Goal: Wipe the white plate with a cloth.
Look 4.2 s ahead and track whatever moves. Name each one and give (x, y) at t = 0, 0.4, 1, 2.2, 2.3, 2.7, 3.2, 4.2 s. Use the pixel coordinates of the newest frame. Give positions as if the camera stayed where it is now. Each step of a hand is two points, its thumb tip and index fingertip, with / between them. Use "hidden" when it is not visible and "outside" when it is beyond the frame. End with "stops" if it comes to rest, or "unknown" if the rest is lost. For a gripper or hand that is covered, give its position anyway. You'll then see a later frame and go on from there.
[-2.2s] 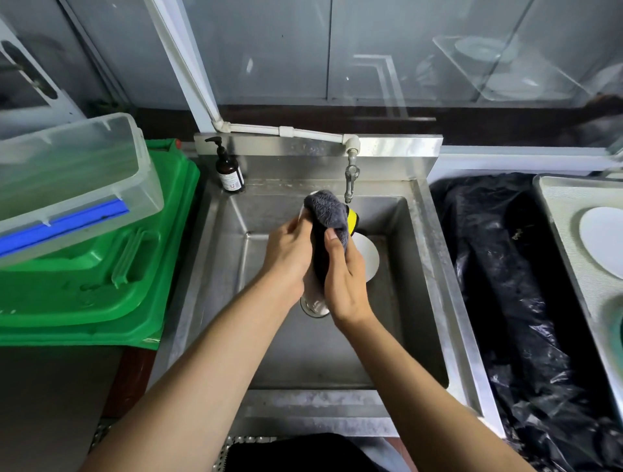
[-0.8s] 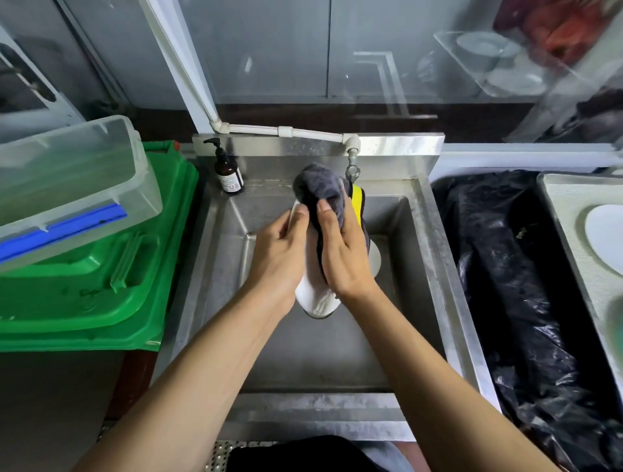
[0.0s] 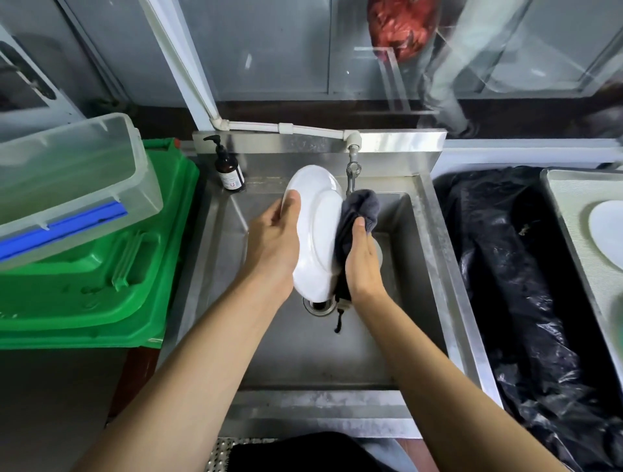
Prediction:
white plate: (314, 233) (312, 212) (312, 214) (347, 268) (357, 270) (368, 274) (376, 278) (359, 279)
gray and yellow cloth: (355, 226) (321, 231) (322, 259) (410, 283) (444, 278) (448, 307) (450, 306) (467, 322)
left hand: (292, 189)/(304, 194) (286, 183)/(306, 194) (285, 183)/(297, 191) (325, 226)/(330, 233) (335, 230)/(339, 235) (345, 234)/(348, 237) (353, 239)/(359, 244) (370, 323)/(381, 300)
right hand: (355, 218)/(346, 212) (320, 240)/(321, 212) (318, 278)/(328, 243) (439, 260)/(430, 261) (457, 268)/(452, 272) (468, 327)/(476, 295) (439, 325)/(465, 298) (413, 290)/(409, 291)

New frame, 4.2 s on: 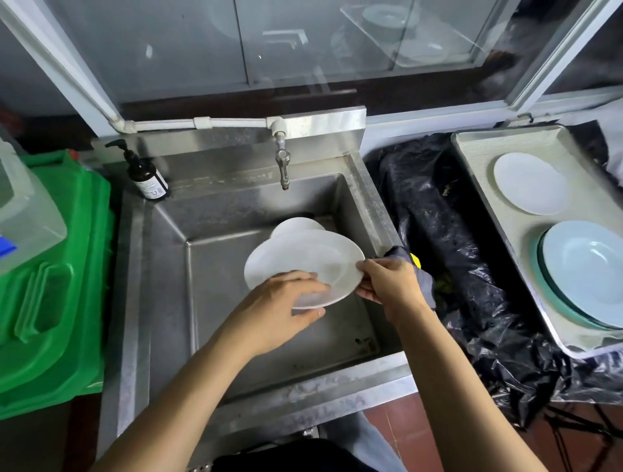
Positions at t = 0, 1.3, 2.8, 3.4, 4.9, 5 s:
white plate: (305, 267) (487, 224) (525, 185) stops
left hand: (323, 308)/(330, 283) (458, 207)/(468, 202) (511, 171)/(515, 175) (517, 178)/(534, 170) (283, 275)/(290, 264) (281, 270)/(285, 258)
right hand: (359, 266)/(355, 268) (561, 226)/(557, 218) (573, 188)/(568, 187) (560, 186)/(554, 174) (327, 272)/(324, 262) (327, 264)/(327, 254)

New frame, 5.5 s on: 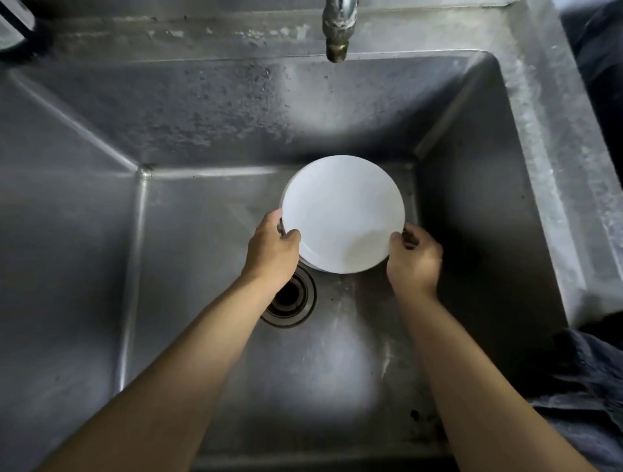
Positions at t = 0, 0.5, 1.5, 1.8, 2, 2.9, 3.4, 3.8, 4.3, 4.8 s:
white plate: (343, 213) (339, 212) (255, 346) (239, 332) (233, 338) outside outside hidden hidden hidden
gray and yellow cloth: (586, 401) (586, 401) (586, 401) (586, 401) (586, 401) (565, 342) (604, 332) (550, 286) (539, 334) (617, 261)
left hand: (294, 235)/(297, 218) (286, 244)/(299, 226) (201, 390)/(197, 390) (165, 353)/(175, 333) (133, 346)/(168, 330) (145, 461)/(205, 451) unknown
right hand: (399, 235)/(399, 224) (397, 234)/(400, 222) (327, 314)/(318, 331) (322, 353)/(325, 329) (319, 396)/(329, 365) outside outside unknown

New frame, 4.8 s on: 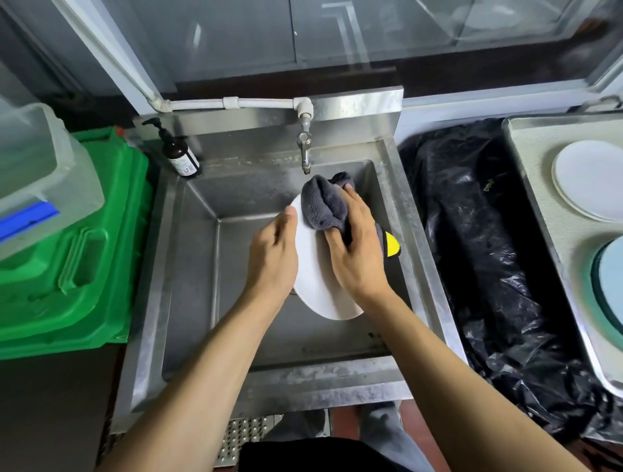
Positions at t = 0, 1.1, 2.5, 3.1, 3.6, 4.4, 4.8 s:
white plate: (325, 255) (306, 242) (304, 230) (302, 236) (309, 248) (294, 250) (295, 241)
gray and yellow cloth: (334, 209) (329, 208) (303, 246) (309, 272) (321, 199) (330, 231) (296, 237)
left hand: (288, 208)/(299, 233) (271, 199)/(283, 235) (258, 188)/(266, 229) (257, 194)/(262, 235) (275, 201)/(276, 241) (256, 199)/(251, 243) (247, 193)/(264, 221)
right hand: (329, 222)/(337, 191) (315, 227)/(327, 194) (299, 260)/(306, 223) (311, 293)/(313, 256) (319, 213)/(329, 185) (331, 247)/(337, 219) (288, 256)/(285, 218)

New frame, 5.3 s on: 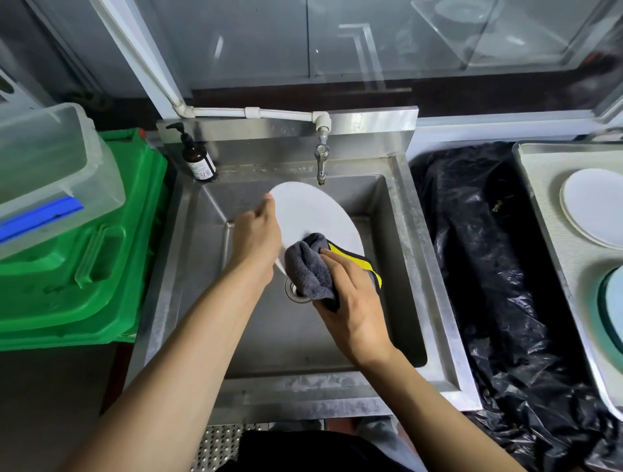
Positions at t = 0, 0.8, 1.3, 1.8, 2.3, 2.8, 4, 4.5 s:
white plate: (313, 236) (325, 253) (328, 252) (326, 268) (305, 259) (306, 233) (299, 239) (302, 245)
gray and yellow cloth: (319, 269) (371, 301) (373, 310) (363, 206) (321, 213) (306, 257) (309, 232) (314, 209)
left hand: (265, 193)/(275, 216) (275, 237)/(280, 241) (271, 217)/(293, 220) (302, 220)/(314, 230) (290, 209)/(304, 227) (275, 202)/(294, 222) (280, 205)/(299, 226) (285, 202)/(301, 222)
right hand: (313, 291)/(319, 257) (367, 254)/(362, 243) (385, 249)/(375, 252) (355, 221)/(357, 211) (316, 222)/(313, 213) (304, 279)/(307, 249) (302, 247)/(313, 221) (309, 228)/(314, 207)

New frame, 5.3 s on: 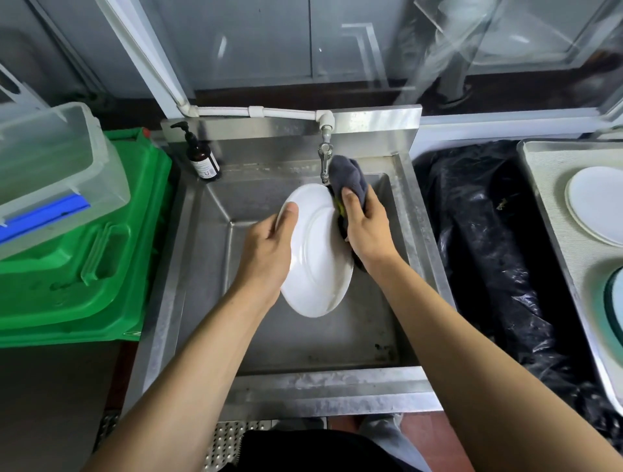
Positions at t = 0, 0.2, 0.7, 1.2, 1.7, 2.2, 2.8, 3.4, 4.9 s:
white plate: (314, 250) (311, 247) (289, 224) (299, 248) (304, 243) (305, 236) (313, 228) (309, 226) (375, 255)
gray and yellow cloth: (348, 189) (358, 218) (317, 255) (307, 194) (321, 187) (323, 208) (309, 238) (364, 242) (480, 311)
left hand: (293, 204)/(305, 222) (288, 201)/(300, 219) (265, 191)/(280, 203) (286, 201)/(304, 214) (285, 204)/(299, 217) (282, 196)/(298, 210) (275, 199)/(294, 208) (277, 190)/(282, 198) (331, 225)/(335, 231)
right hand: (345, 195)/(342, 186) (356, 220)/(356, 210) (311, 265)/(311, 254) (306, 210)/(303, 194) (315, 194)/(313, 193) (319, 226)/(322, 206) (302, 261)/(306, 227) (361, 258)/(365, 244) (429, 278)/(422, 258)

